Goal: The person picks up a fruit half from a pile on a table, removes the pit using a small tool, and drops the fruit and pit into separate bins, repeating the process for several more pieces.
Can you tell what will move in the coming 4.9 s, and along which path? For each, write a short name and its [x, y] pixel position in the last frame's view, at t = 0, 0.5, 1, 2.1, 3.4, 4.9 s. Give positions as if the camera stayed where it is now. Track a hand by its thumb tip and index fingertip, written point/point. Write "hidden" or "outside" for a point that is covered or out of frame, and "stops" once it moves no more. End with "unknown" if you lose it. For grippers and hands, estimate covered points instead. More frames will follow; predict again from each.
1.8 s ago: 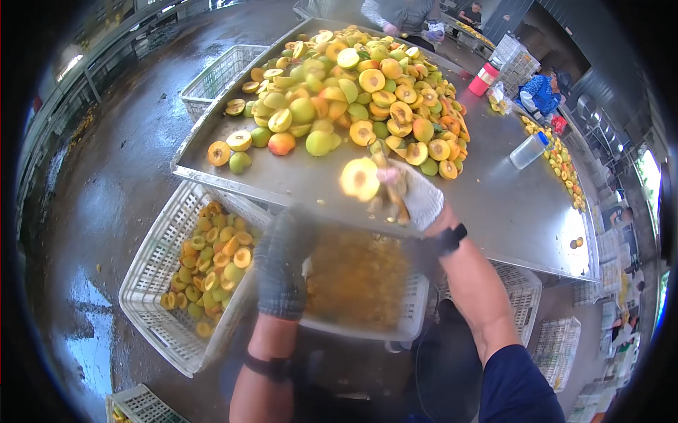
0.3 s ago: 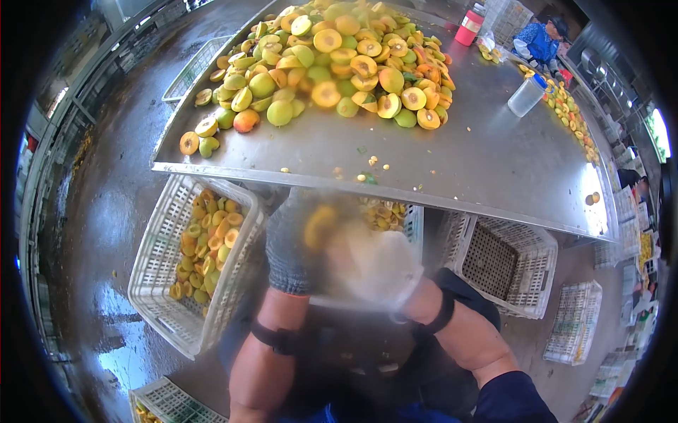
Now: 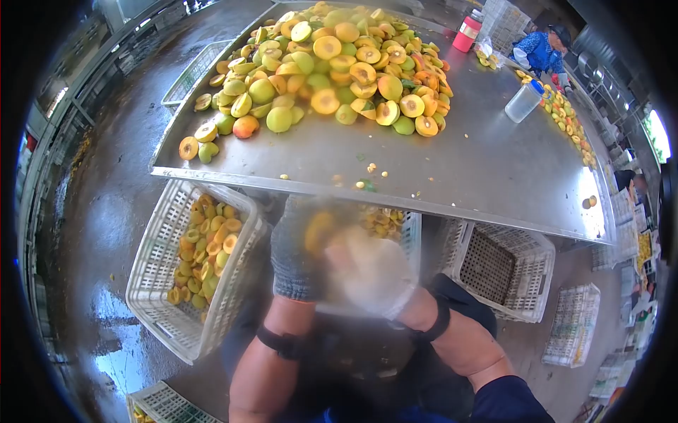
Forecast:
small pitting tool with wooden handle: [356, 243] hidden hidden hidden [462, 150] [351, 221]
yellow peach half: [320, 231] [328, 232] [336, 234] [336, 233] hidden hidden
orange-yellow peach half: [426, 126] [426, 126] [426, 126] [426, 126] [426, 126] [302, 209]
left hand: [301, 206]/[315, 204] [348, 234]/[345, 233] [345, 223]/[338, 216] [308, 209]/[337, 209] [202, 190]/[184, 176] [245, 199]/[293, 178]
right hand: [327, 251]/[340, 246] [335, 269]/[344, 269] [337, 265]/[345, 265] [337, 260]/[336, 269] [443, 158]/[450, 157] [353, 225]/[350, 222]

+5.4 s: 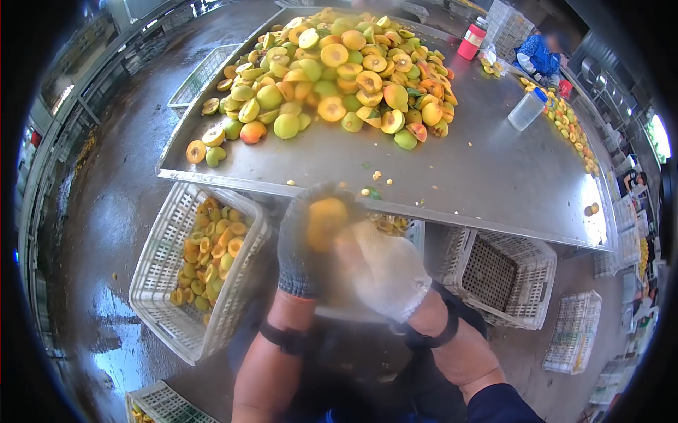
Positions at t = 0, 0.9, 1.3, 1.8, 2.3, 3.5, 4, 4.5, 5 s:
small pitting tool with wooden handle: [358, 231] [356, 246] hidden hidden hidden [340, 284] [365, 269] [367, 257] [393, 172]
orange-yellow peach half: [325, 221] [319, 234] [324, 236] [336, 237] [338, 247] [328, 234] [307, 231] [276, 244] hidden
peach pit with yellow flesh: hidden hidden hidden hidden hidden [349, 279] [358, 264] [366, 252] hidden
left hand: [307, 207]/[328, 187] [323, 225]/[318, 204] [334, 229]/[330, 212] [356, 233]/[348, 221] [346, 229]/[353, 229] [301, 211]/[332, 205] [284, 212]/[305, 204] [229, 224]/[269, 209] [184, 229]/[190, 215]
right hand: [343, 246]/[349, 240] [330, 257]/[341, 251] [325, 262]/[334, 264] [347, 254]/[344, 270] [342, 264]/[346, 293] [356, 292]/[333, 292] [363, 276]/[357, 253] [366, 252]/[354, 259] [350, 282]/[353, 275]

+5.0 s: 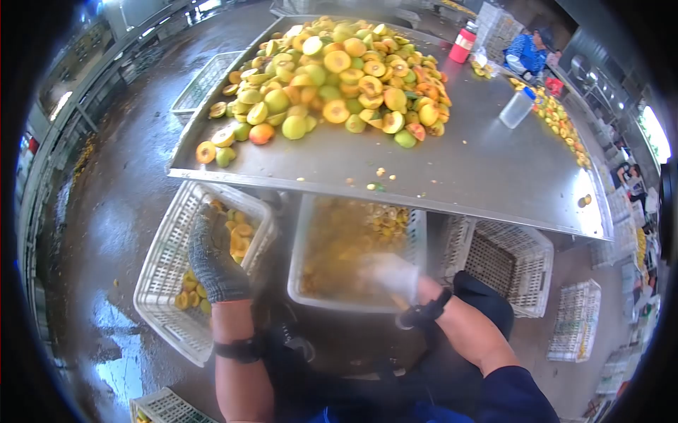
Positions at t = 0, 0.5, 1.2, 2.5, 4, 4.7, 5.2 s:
small pitting tool with wooden handle: [397, 167] [409, 110] [390, 192] [370, 218] hidden hidden [385, 250]
orange-yellow peach half: hidden hidden [356, 191] [337, 216] [364, 222] stops
left hand: [203, 219]/[207, 208] [298, 212]/[305, 207] [362, 228]/[330, 186] [318, 194]/[340, 191] [372, 221]/[366, 209] [370, 227]/[369, 209] [366, 228]/[366, 205]
right hand: [360, 271]/[363, 265] [397, 121]/[408, 117] [370, 181]/[361, 181] [355, 236]/[363, 219] [358, 245]/[361, 250] [364, 245]/[367, 250] [384, 230]/[382, 258]

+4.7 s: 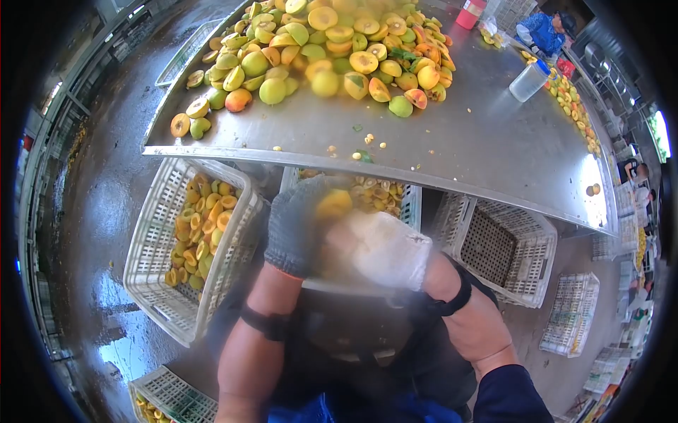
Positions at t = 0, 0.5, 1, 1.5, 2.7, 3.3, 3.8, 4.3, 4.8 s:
small pitting tool with wooden handle: hidden [356, 242] hidden hidden [307, 179] [342, 200] [347, 205] [341, 209] [335, 222]
orange-yellow peach half: [334, 204] [332, 208] [332, 215] [278, 209] hidden hidden hidden hidden hidden
yellow peach half: [325, 84] [325, 84] [325, 84] [325, 84] [313, 213] [314, 201] [312, 196] [316, 194] [325, 210]
left hand: [344, 209]/[344, 186] [338, 210]/[338, 182] [310, 198]/[323, 185] [246, 192]/[272, 180] [235, 192]/[277, 170] [327, 204]/[290, 161] [273, 184]/[297, 160] [289, 186]/[311, 166] [337, 217]/[335, 203]
right hand: [332, 233]/[340, 235] [355, 216]/[352, 251] [344, 234]/[337, 268] [357, 253]/[370, 266] [298, 198]/[282, 167] [314, 216]/[322, 195] [341, 215]/[349, 206] [320, 221]/[330, 216] [318, 246]/[333, 242]

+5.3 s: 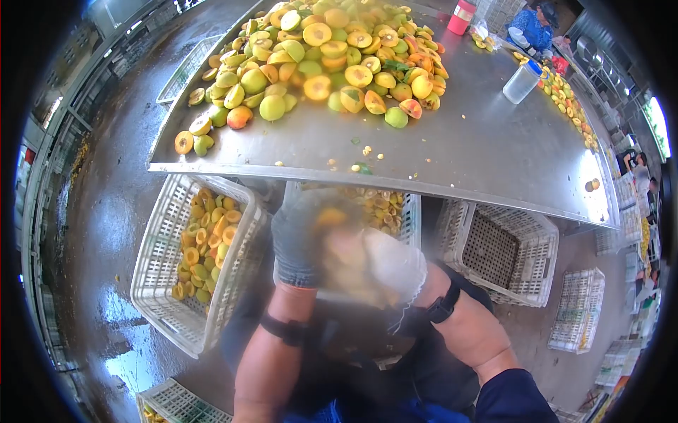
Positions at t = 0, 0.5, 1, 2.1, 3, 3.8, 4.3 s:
small pitting tool with wooden handle: [332, 242] [327, 253] [376, 223] [366, 171] [374, 202] [369, 224] [366, 237]
orange peach half: [352, 99] [352, 99] [352, 99] [342, 202] [336, 197] [345, 205] [345, 209]
left hand: [321, 202]/[331, 200] [301, 202]/[321, 197] [266, 186]/[268, 177] [312, 192]/[332, 182] [330, 188]/[338, 168] [352, 208]/[356, 194] [344, 199]/[346, 185]
right hand: [338, 223]/[333, 252] [327, 254]/[333, 269] [369, 235]/[379, 237] [343, 188]/[347, 169] [354, 208]/[363, 216] [354, 235]/[365, 233] [357, 210]/[353, 245]

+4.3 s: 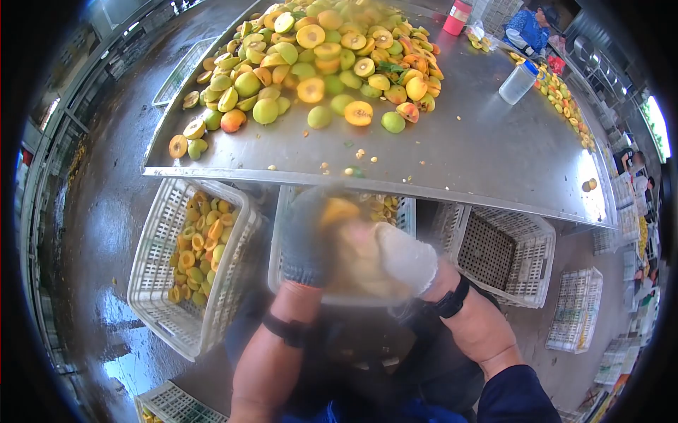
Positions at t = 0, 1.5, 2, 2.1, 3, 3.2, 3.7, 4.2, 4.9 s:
small pitting tool with wooden handle: [357, 243] hidden hidden hidden [348, 104] [342, 109] [348, 229] [350, 229] [348, 242]
orange peach half: [338, 213] [345, 207] [294, 204] [288, 206] hidden hidden hidden hidden hidden
orange peach half: [358, 113] [358, 113] [358, 113] [358, 113] [346, 114] [332, 119] [303, 224] [315, 215] [326, 228]
peach pit with orange flesh: hidden hidden [414, 313] [377, 352] stops
left hand: [335, 204]/[337, 190] [353, 218]/[337, 188] [262, 184]/[292, 176] [259, 186]/[286, 173] [238, 192]/[226, 173] [253, 187]/[260, 174] [290, 210]/[304, 190] [299, 200]/[315, 183] [336, 225]/[339, 212]
right hand: [348, 216]/[344, 251] [355, 247]/[370, 240] [361, 268]/[365, 253] [368, 257]/[374, 253] [345, 127]/[355, 104] [322, 130]/[333, 124] [343, 243]/[348, 226] [325, 241]/[339, 232] [330, 254]/[345, 249]

